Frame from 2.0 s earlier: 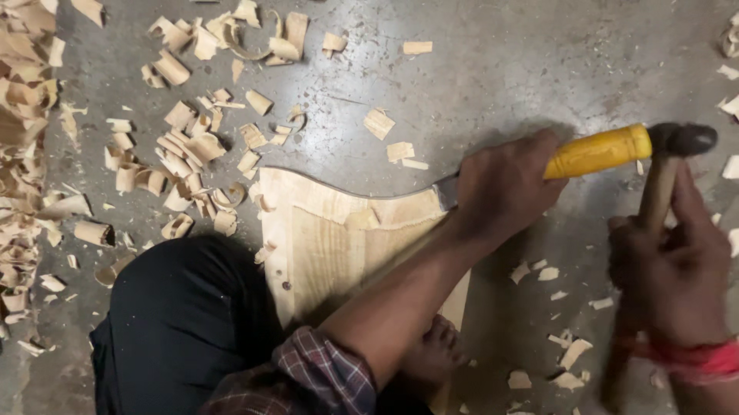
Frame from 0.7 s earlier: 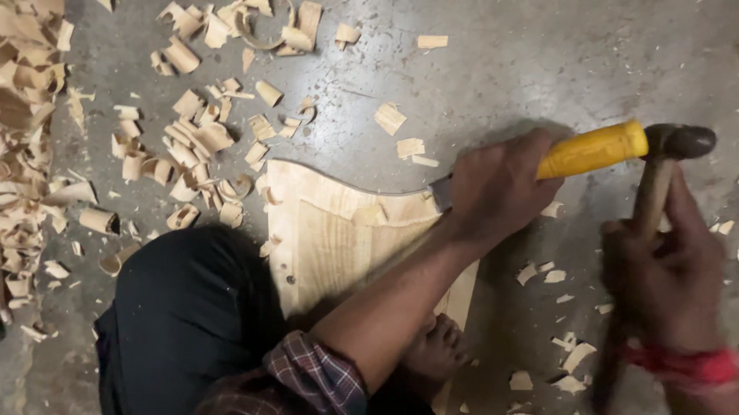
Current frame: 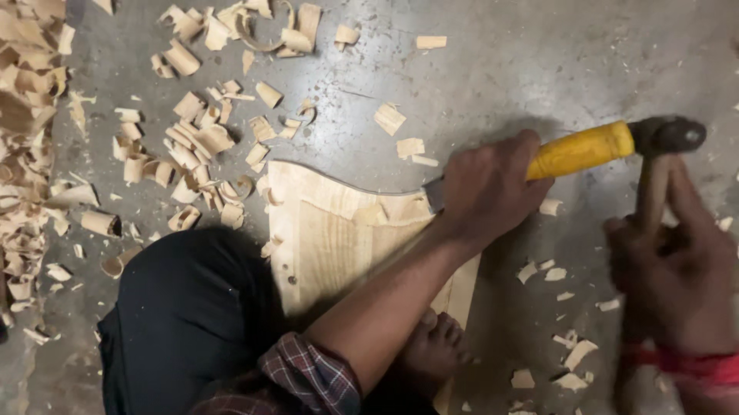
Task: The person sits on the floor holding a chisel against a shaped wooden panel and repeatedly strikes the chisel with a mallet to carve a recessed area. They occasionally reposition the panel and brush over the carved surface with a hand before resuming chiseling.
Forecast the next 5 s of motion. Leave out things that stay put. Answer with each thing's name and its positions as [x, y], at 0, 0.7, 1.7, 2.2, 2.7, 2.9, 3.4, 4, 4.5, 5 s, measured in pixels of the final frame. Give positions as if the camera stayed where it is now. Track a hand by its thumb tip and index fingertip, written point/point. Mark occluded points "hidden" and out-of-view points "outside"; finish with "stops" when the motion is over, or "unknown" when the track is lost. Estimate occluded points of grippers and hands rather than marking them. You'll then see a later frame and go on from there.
yellow-handled chisel: [543, 161] [535, 163] [528, 164] [519, 170] [514, 173] [509, 173] [498, 200] [314, 111] [595, 195] [594, 179]
wooden-handled hammer: [648, 221] [635, 224] [611, 225] [624, 228] [694, 236] [587, 243] [622, 257] [602, 299] [698, 301] [691, 262]
left hand: [549, 175]/[531, 155] [539, 178]/[524, 159] [526, 177]/[512, 157] [519, 179]/[503, 165] [517, 184]/[503, 166] [514, 190]/[502, 166] [494, 206]/[492, 181] [329, 130]/[317, 118] [592, 203]/[590, 180] [592, 191]/[587, 162]
right hand: [680, 203]/[655, 220] [651, 214]/[640, 244] [629, 214]/[618, 227] [617, 220]/[619, 215] [624, 226]/[633, 207] [593, 240]/[619, 207] [617, 253]/[622, 262] [585, 288]/[605, 265] [672, 294]/[722, 258] [677, 264]/[709, 230]

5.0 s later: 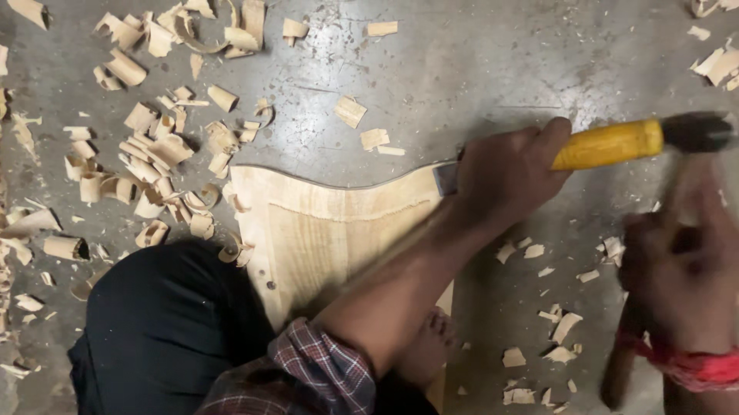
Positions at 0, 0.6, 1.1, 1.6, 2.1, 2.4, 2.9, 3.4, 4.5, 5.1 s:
yellow-handled chisel: [566, 153] [546, 151] [539, 149] [537, 148] [534, 150] [530, 150] [526, 151] [514, 154] [499, 164] [494, 167]
wooden-handled hammer: [666, 225] [658, 219] [660, 217] [627, 209] [678, 205] [653, 206] [630, 215] [632, 213] [625, 219] [637, 236]
left hand: [566, 165]/[558, 136] [550, 163]/[539, 140] [543, 157]/[533, 139] [540, 160]/[531, 136] [533, 159]/[525, 137] [533, 159]/[524, 137] [522, 162]/[519, 138] [516, 161]/[510, 134] [503, 175]/[497, 149] [491, 179]/[491, 154]
right hand: [653, 228]/[680, 192] [640, 210]/[682, 157] [622, 214]/[657, 162] [618, 216]/[642, 170] [640, 219]/[635, 244] [621, 214]/[633, 193] [621, 207]/[622, 204] [607, 218]/[619, 196] [631, 222]/[643, 200] [622, 231]/[621, 245]

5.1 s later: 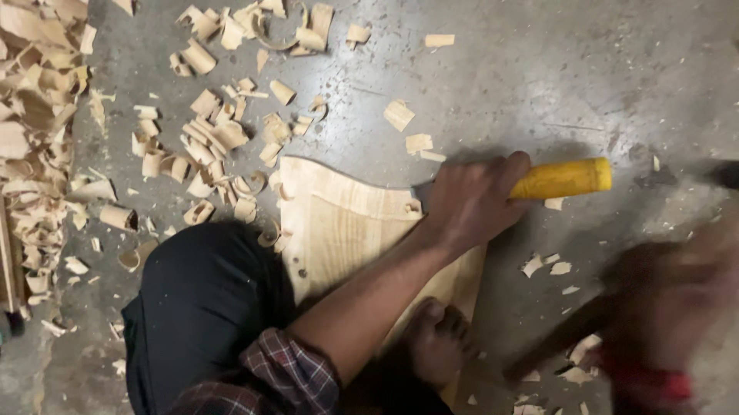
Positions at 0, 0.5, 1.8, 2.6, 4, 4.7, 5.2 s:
yellow-handled chisel: [524, 183] [513, 189] [495, 200] [478, 205] [553, 179] [545, 169] [553, 171]
wooden-handled hammer: [664, 265] [589, 267] [634, 286] [664, 298] [646, 264] [688, 236] [685, 304]
left hand: [520, 194]/[523, 170] [512, 202]/[519, 166] [491, 216]/[497, 187] [480, 219]/[478, 195] [548, 189]/[550, 166] [539, 178]/[531, 161] [553, 178]/[547, 159]
right hand: [648, 259]/[646, 273] [602, 265]/[613, 255] [610, 292]/[634, 271] [621, 281]/[659, 256] [629, 264]/[678, 215] [641, 223]/[652, 214] [727, 230]/[714, 252]

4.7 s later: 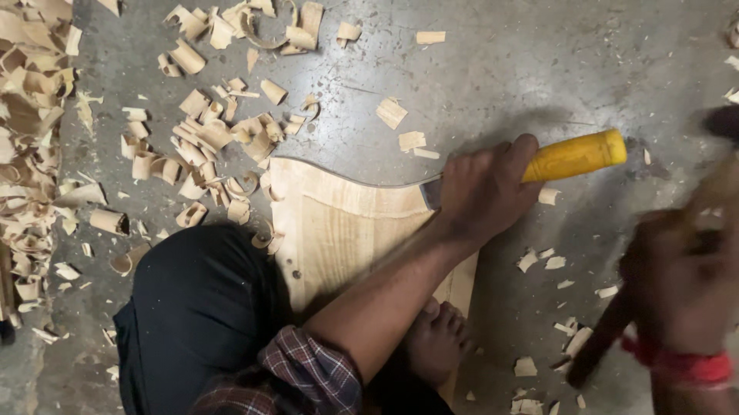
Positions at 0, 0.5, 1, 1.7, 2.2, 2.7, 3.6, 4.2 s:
yellow-handled chisel: [538, 165] [546, 166] [551, 161] [542, 164] [539, 163] [528, 166] [521, 177] [510, 182]
wooden-handled hammer: [679, 228] [678, 295] [698, 232] [705, 236] [674, 238] [628, 237] [665, 288] [597, 254]
left hand: [532, 173]/[524, 157] [546, 174]/[539, 154] [549, 165]/[540, 152] [540, 171]/[532, 156] [533, 174]/[528, 153] [525, 172]/[520, 156] [520, 189]/[511, 167] [510, 192]/[511, 167]
right hand: [632, 216]/[643, 207] [717, 221]/[704, 243] [637, 230]/[683, 170] [660, 216]/[661, 213] [618, 242]/[639, 219] [613, 235]/[653, 189] [631, 249]/[654, 215] [621, 263]/[627, 250]

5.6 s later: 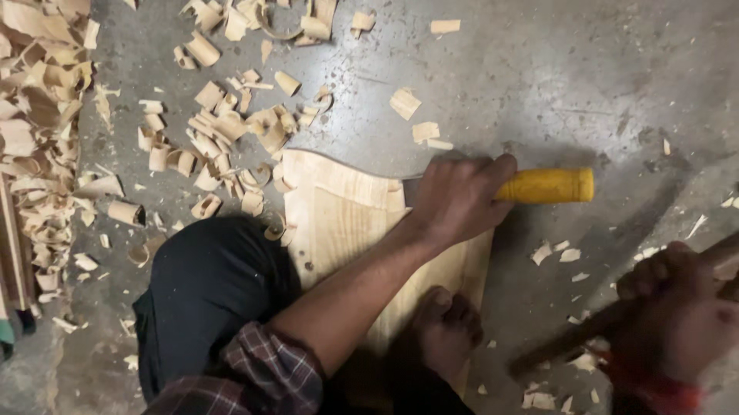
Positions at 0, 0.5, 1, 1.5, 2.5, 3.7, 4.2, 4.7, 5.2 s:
yellow-handled chisel: [510, 188] [505, 190] [491, 191] [484, 192] [466, 197] [427, 201] [480, 312] [511, 230] [524, 174]
wooden-handled hammer: [658, 288] [586, 271] [568, 275] [618, 283] [525, 282] [493, 286] [627, 334] [606, 332] [625, 275]
left hand: [504, 200]/[505, 174] [499, 203]/[507, 173] [489, 204]/[494, 179] [486, 205]/[485, 183] [465, 203]/[465, 184] [426, 202]/[434, 186] [465, 310]/[479, 290] [503, 229]/[512, 210] [521, 182]/[516, 165]
right hand: [639, 275]/[673, 235] [576, 280]/[621, 232] [567, 281]/[596, 234] [593, 283]/[637, 245] [531, 296]/[568, 255] [520, 296]/[546, 252] [699, 291]/[684, 295] [658, 285]/[629, 318] [605, 250]/[605, 249]

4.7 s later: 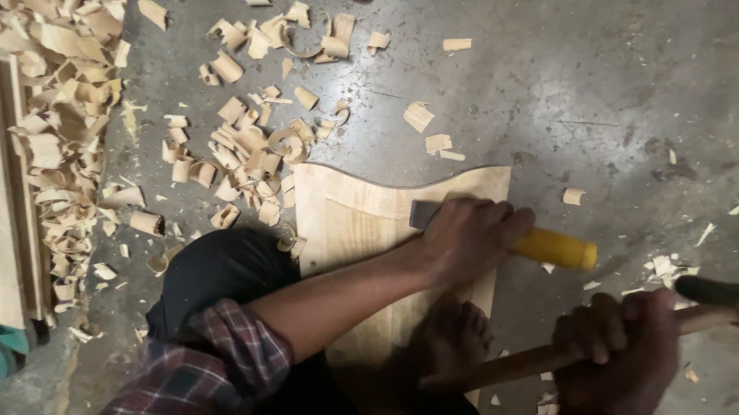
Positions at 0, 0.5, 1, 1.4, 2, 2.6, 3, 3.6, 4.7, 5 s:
yellow-handled chisel: [520, 240] [532, 184] [527, 196] [520, 201] [513, 210] [503, 216] [492, 216] [484, 216] [469, 216] [464, 217]
wooden-handled hammer: [618, 341] [635, 283] [621, 269] [631, 272] [583, 287] [556, 287] [557, 291] [544, 294] [525, 303] [514, 305]
left hand: [512, 238]/[520, 219] [529, 193]/[523, 175] [522, 204]/[519, 183] [518, 208]/[514, 190] [506, 211]/[508, 195] [492, 222]/[503, 197] [485, 223]/[496, 200] [478, 229]/[487, 201] [467, 223]/[470, 203] [464, 222]/[464, 204]
right hand: [668, 293]/[641, 327] [614, 259]/[614, 257] [601, 254]/[603, 245] [594, 252]/[597, 248] [561, 268]/[568, 256] [552, 274]/[555, 269] [548, 273]/[546, 261] [538, 277]/[542, 269] [566, 280]/[522, 291] [566, 270]/[513, 302]

